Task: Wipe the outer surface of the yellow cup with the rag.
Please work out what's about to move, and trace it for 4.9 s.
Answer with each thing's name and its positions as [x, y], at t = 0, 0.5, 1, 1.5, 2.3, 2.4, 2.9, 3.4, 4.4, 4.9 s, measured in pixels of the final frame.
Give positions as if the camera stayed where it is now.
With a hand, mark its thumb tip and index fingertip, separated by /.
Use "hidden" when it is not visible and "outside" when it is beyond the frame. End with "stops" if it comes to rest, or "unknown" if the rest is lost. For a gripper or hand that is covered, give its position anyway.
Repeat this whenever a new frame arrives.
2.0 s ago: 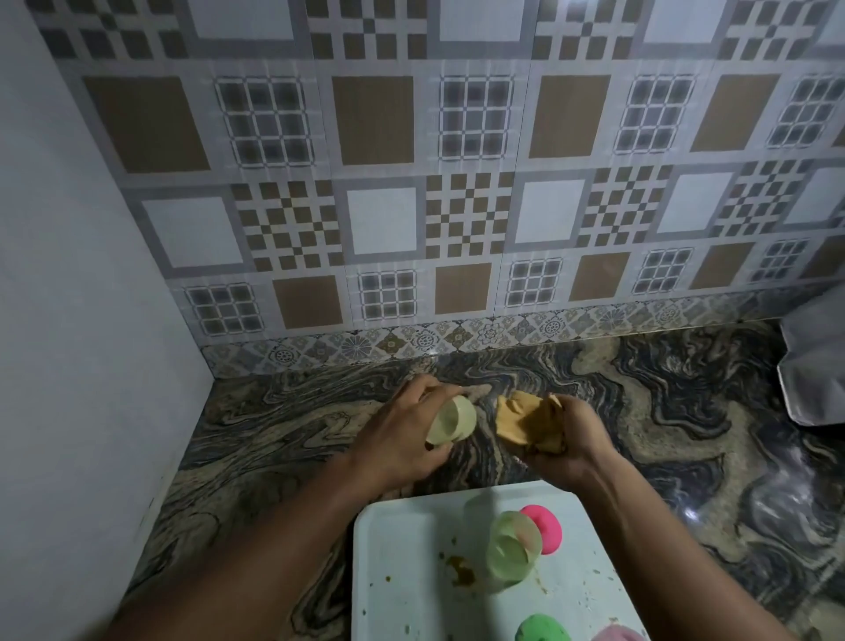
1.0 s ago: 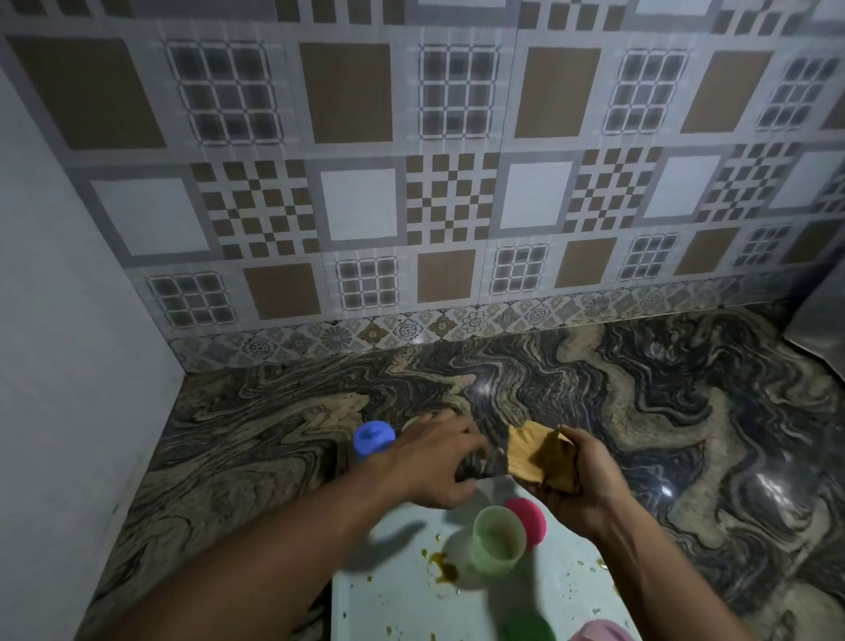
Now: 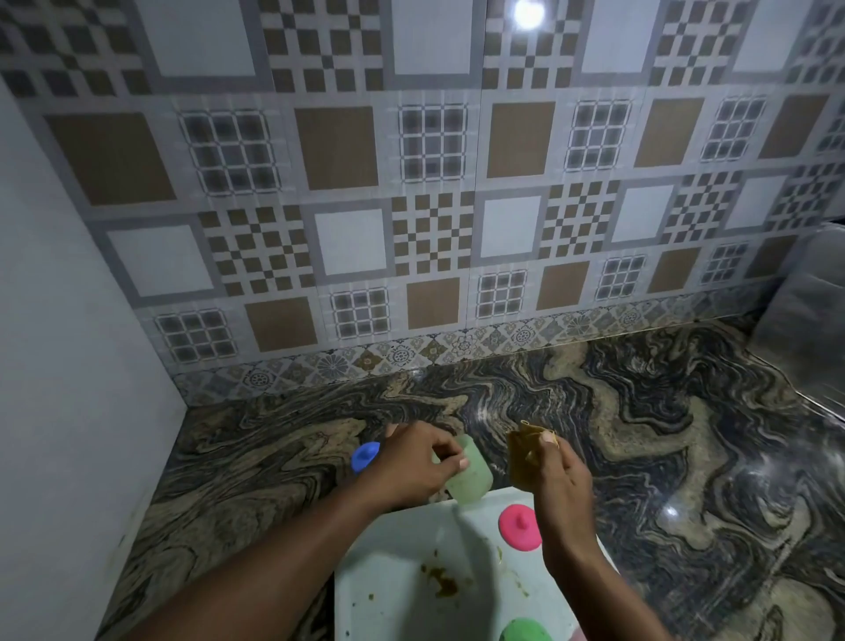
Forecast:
orange-yellow rag: [523, 456] [530, 492] [557, 490] [571, 506] [534, 532] [526, 537] [512, 532] [487, 487] [492, 464] [489, 503]
yellow lid: hidden outside outside outside outside outside outside [467, 497] [478, 458] [468, 487]
translucent green cup: [467, 470] [458, 524] hidden hidden [447, 535] stops
left hand: [469, 454]/[461, 458] [463, 553]/[443, 541] [500, 527]/[493, 519] [516, 533]/[509, 528] outside outside outside [478, 481]/[472, 477] [480, 460]/[463, 454] [466, 433]/[463, 449]
right hand: [546, 435]/[520, 439] [546, 464]/[521, 471] [578, 461]/[551, 465] [592, 477]/[563, 479] [553, 498]/[529, 504] [543, 502]/[519, 509] [527, 499]/[501, 506] [488, 492]/[473, 478] [488, 444]/[466, 451] [475, 466]/[457, 482]

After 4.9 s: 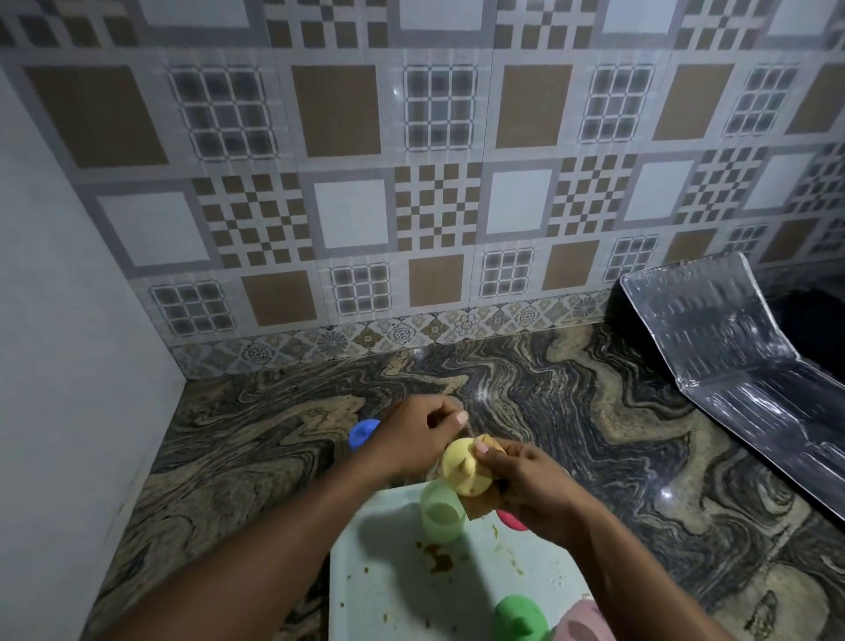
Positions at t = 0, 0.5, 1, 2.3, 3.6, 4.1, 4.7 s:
orange-yellow rag: [486, 484] [491, 468] [495, 466] [497, 458] [489, 444] [512, 413] [503, 419]
yellow lid: [466, 467] [469, 450] [476, 445] [477, 428] [468, 416] [482, 402] [472, 398]
left hand: [465, 413]/[461, 429] [467, 417]/[460, 439] [494, 389]/[467, 427] [482, 369]/[487, 400] [458, 361]/[471, 392] [483, 388]/[480, 378] [466, 398]/[460, 389]
right hand: [473, 446]/[455, 461] [478, 434]/[456, 450] [481, 423]/[463, 446] [479, 392]/[467, 428] [480, 392]/[458, 416] [504, 386]/[485, 411] [527, 390]/[497, 395]

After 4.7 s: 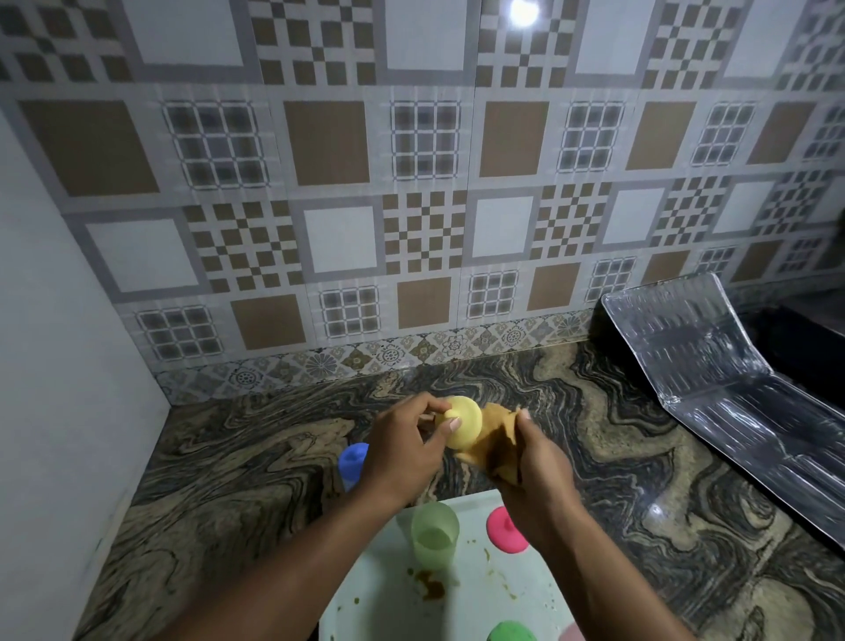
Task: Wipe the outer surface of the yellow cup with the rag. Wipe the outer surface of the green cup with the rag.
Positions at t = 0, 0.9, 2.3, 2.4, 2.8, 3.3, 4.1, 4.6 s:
orange-yellow rag: [492, 440] [469, 452] [493, 482] [496, 483] [512, 495] [496, 467] [498, 456] [481, 510]
yellow lid: [461, 422] [398, 433] [408, 448] [400, 452] stops
translucent green cup: [434, 535] [434, 535] [434, 535] [434, 535] [437, 549] [473, 487] [476, 477] [477, 472]
left hand: [455, 420]/[449, 411] [410, 434]/[403, 428] [418, 447]/[415, 425] [441, 459]/[429, 445] [454, 539]/[435, 532] [481, 452]/[488, 458] [485, 437]/[492, 444] [481, 445]/[489, 445]
right hand: [514, 411]/[486, 416] [483, 430]/[473, 437] [502, 444]/[494, 460] [511, 445]/[495, 460] [543, 467]/[518, 475] [509, 446]/[474, 452] [505, 427]/[469, 444] [491, 439]/[455, 454]

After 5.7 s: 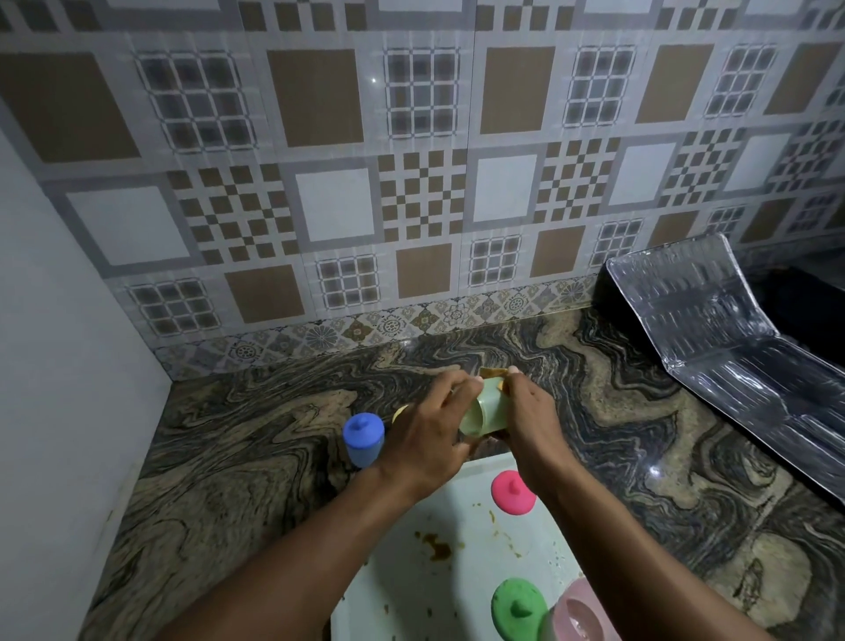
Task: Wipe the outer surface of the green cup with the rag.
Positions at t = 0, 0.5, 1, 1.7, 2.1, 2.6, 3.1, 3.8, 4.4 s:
orange-yellow rag: [495, 375] [495, 375] [498, 380] [499, 388] [533, 420] [541, 434] [550, 465] [570, 503] [536, 461]
translucent green cup: [486, 407] [485, 407] [486, 415] [490, 422] [467, 413] [465, 428] [461, 421] stops
green lid: [519, 609] [519, 609] [519, 609] [519, 609] [519, 609] [519, 609] [519, 609] [516, 610] [490, 455]
left hand: [483, 435]/[484, 382] [498, 436]/[475, 371] [493, 445]/[486, 384] [487, 452]/[493, 399] [467, 429]/[474, 378] [462, 439]/[474, 399] [505, 516]/[511, 493] [517, 590]/[525, 570] [492, 448]/[490, 435]
right hand: [511, 370]/[482, 384] [514, 368]/[487, 386] [510, 382]/[484, 391] [510, 392]/[484, 392] [554, 400]/[532, 400] [559, 409]/[540, 413] [567, 441]/[549, 445] [581, 477]/[568, 478] [546, 439]/[523, 440]

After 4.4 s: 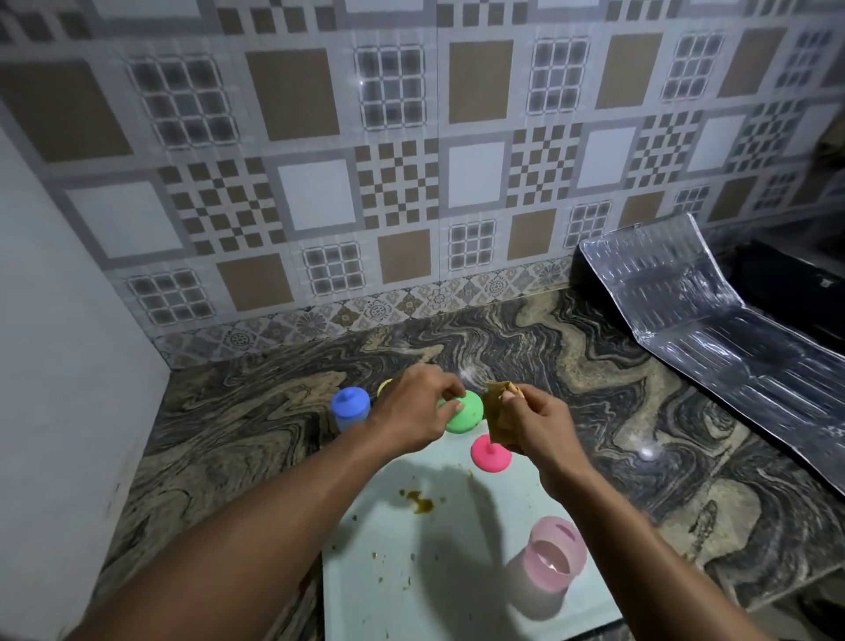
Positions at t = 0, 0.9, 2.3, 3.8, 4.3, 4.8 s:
orange-yellow rag: [500, 411] [469, 380] [485, 406] [470, 394] [470, 391] [476, 389]
green lid: [462, 411] [451, 373] [465, 410] [458, 386] stops
left hand: [462, 402]/[461, 393] [448, 374]/[443, 370] [464, 380]/[464, 397] [433, 344]/[443, 376] [443, 349]/[458, 377] [456, 344]/[468, 377]
right hand: [509, 391]/[489, 394] [479, 370]/[458, 365] [480, 387]/[485, 384] [477, 377]/[478, 382] [476, 374]/[478, 380] [476, 369]/[478, 373]

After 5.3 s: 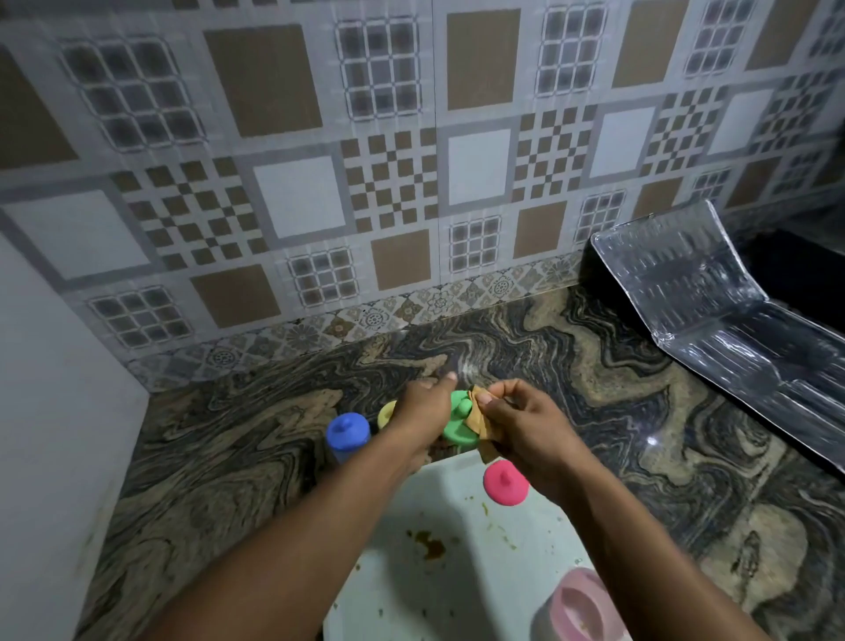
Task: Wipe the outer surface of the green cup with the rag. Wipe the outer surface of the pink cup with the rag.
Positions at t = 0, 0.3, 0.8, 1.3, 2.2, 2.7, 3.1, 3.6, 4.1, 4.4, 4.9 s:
orange-yellow rag: [481, 420] [473, 426] [481, 426] [510, 429] [502, 422] [499, 428] [507, 427] [543, 431] [654, 520] [655, 552] [610, 482]
green lid: [461, 416] [458, 410] [461, 432] [440, 399] [449, 403] [452, 405] [453, 405] [464, 417] stops
translucent pink cup: [585, 609] [585, 609] [585, 609] [585, 609] [585, 609] [585, 609] [585, 609] [585, 609] [593, 620] [593, 599] [574, 524]
left hand: [453, 369]/[462, 395] [429, 375]/[436, 399] [466, 431]/[474, 410] [444, 396]/[433, 390] [458, 402]/[447, 397] [459, 402]/[447, 394] [456, 400]/[443, 388] [478, 410]/[467, 384] [621, 615]/[589, 586] [614, 625]/[589, 620] [604, 484]/[614, 470]
right hand: [481, 394]/[485, 401] [487, 407]/[489, 411] [485, 404]/[485, 409] [527, 413]/[527, 412] [510, 406]/[511, 407] [503, 412]/[491, 412] [509, 410]/[495, 411] [550, 390]/[532, 412] [654, 474]/[633, 487] [663, 515]/[635, 514] [612, 494]/[592, 451]

